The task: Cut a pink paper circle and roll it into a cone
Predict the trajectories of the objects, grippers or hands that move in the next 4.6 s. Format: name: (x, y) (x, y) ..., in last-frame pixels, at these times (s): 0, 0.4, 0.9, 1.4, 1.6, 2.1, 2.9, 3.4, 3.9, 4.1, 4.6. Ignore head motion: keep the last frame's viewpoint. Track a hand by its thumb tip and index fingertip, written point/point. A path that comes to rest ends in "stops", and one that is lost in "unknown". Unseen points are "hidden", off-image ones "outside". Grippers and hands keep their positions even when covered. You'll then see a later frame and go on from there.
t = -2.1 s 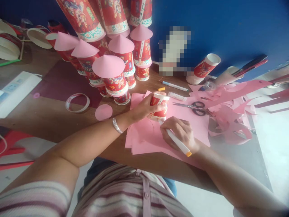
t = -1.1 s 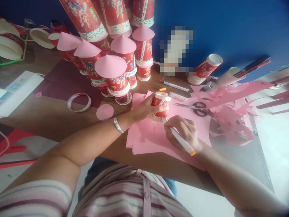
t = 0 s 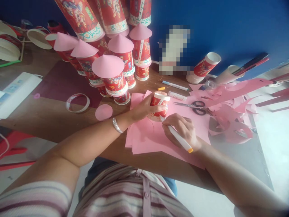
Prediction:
white marker with orange end: (178, 136) (180, 137) (180, 137) (180, 138) (180, 138) (182, 137) (180, 140) (180, 140) (179, 143) (177, 144) (181, 140)
left hand: (167, 107)/(165, 96) (167, 107)/(165, 97) (166, 107)/(165, 96) (166, 107)/(165, 97) (166, 107)/(165, 97) (165, 107)/(165, 97) (166, 107)/(165, 97) (167, 107)/(165, 96) (163, 102)/(164, 90) (167, 105)/(164, 92) (166, 104)/(164, 94)
right hand: (166, 121)/(164, 127) (169, 121)/(166, 126) (170, 122)/(166, 128) (169, 123)/(166, 128) (169, 123)/(167, 128) (171, 122)/(169, 129) (168, 124)/(167, 131) (167, 126)/(166, 132) (165, 129)/(164, 136) (164, 131)/(162, 137) (169, 125)/(166, 129)

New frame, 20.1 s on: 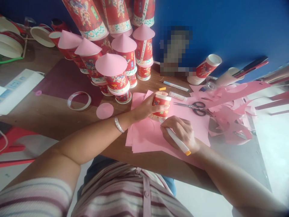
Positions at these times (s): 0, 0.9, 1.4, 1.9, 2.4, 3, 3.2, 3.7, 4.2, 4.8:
white marker with orange end: (176, 139) (179, 139) (178, 138) (179, 136) (180, 137) (180, 139) (178, 138) (200, 122) (179, 62) (188, 61)
right hand: (165, 123)/(163, 129) (168, 124)/(165, 128) (167, 122)/(164, 127) (169, 121)/(166, 126) (170, 122)/(167, 128) (168, 123)/(166, 129) (168, 122)/(166, 129) (183, 100)/(179, 90) (181, 61)/(176, 48) (186, 63)/(180, 53)

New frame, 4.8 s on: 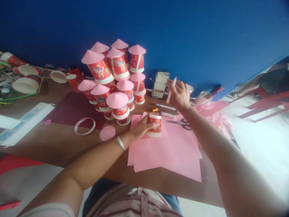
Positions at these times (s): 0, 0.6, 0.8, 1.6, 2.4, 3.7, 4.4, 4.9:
white marker with orange end: (171, 90) (183, 149) (178, 150) (173, 151) (172, 150) (171, 152) (172, 156) (171, 154)
right hand: (170, 92)/(165, 86) (170, 135)/(165, 131) (168, 138)/(167, 140) (162, 139)/(162, 141) (162, 138)/(162, 141) (161, 140)/(160, 144) (160, 145)/(160, 146) (161, 146)/(160, 145)

